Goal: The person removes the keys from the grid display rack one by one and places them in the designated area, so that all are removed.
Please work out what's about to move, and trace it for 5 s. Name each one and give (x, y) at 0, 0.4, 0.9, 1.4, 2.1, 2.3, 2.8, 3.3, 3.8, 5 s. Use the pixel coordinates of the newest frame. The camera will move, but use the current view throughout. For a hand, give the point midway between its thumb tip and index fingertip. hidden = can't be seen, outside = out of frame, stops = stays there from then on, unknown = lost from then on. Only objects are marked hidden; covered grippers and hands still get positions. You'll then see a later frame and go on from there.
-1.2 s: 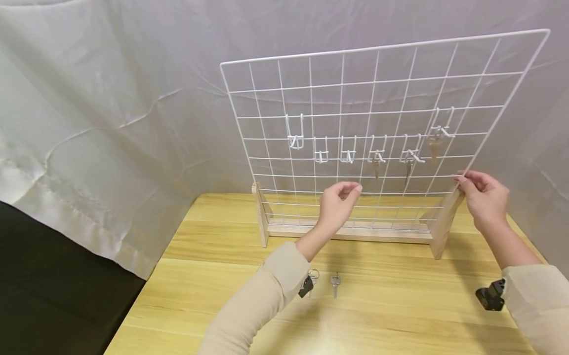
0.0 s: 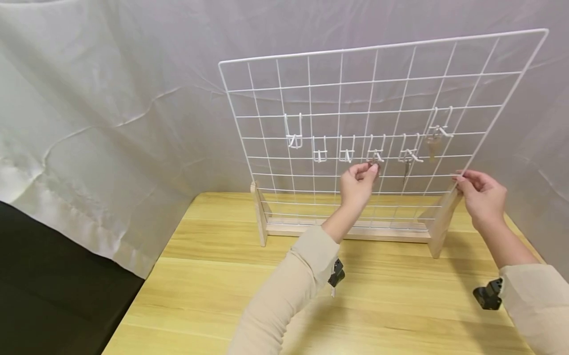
silver key on a ring: (377, 169) (379, 166) (382, 170) (384, 172) (380, 178) (381, 179) (387, 185) (379, 199) (369, 209) (356, 238)
left hand: (377, 167) (379, 169) (383, 166) (384, 167) (380, 172) (381, 173) (388, 180) (380, 195) (370, 204) (358, 234)

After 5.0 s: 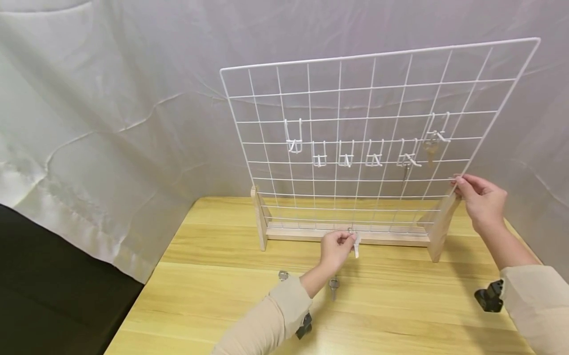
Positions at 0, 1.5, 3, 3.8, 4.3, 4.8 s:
silver key on a ring: (357, 242) (356, 288) (359, 292) stops
left hand: (358, 238) (358, 286) (366, 262) (363, 223) (365, 212) (370, 207)

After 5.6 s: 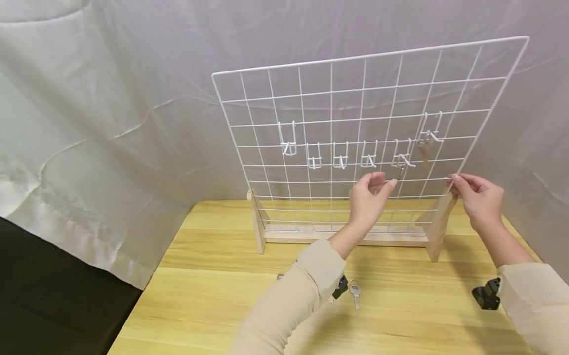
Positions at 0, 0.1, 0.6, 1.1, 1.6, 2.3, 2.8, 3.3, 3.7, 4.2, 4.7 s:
silver key on a ring: (402, 173) (402, 173) (402, 173) (404, 171) (410, 176) (410, 179) (410, 187) (393, 199) (385, 208) (374, 224) (370, 241)
left hand: (392, 179) (395, 177) (407, 172) (406, 173) (408, 174) (408, 175) (408, 184) (395, 193) (387, 202) (377, 218) (372, 235)

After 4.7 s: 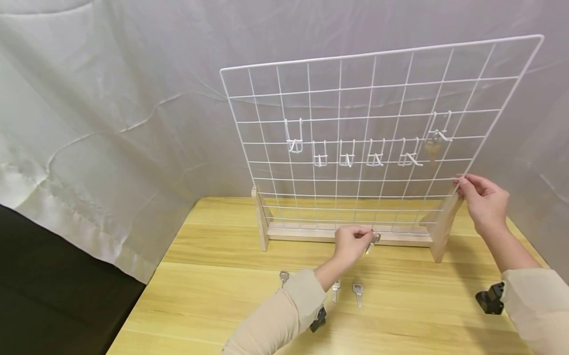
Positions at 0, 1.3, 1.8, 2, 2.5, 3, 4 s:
silver key on a ring: (374, 241) (379, 285) (381, 292) (381, 293) (382, 294) (382, 297) hidden
left hand: (376, 234) (378, 277) (381, 284) (382, 287) (380, 290) (380, 293) unknown

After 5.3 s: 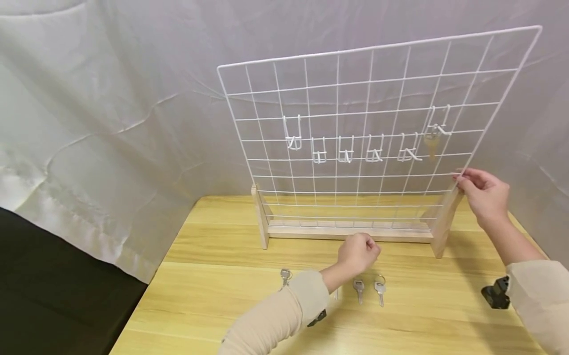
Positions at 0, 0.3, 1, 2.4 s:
left hand: (379, 251) (387, 233) (399, 185) (453, 161)

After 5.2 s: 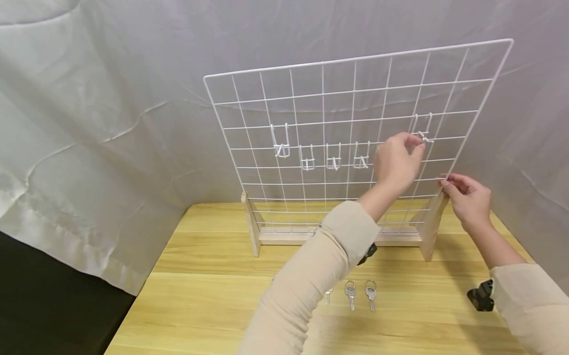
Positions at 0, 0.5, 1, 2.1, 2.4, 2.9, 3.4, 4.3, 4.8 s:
large silver key on a ring: (422, 146) (427, 156) (427, 159) (418, 201) (407, 213) (398, 235) (392, 251) (388, 277) (389, 285)
left hand: (424, 143) (427, 145) (429, 144) (419, 189) (410, 202) (401, 225) (394, 242) (390, 269) (390, 276)

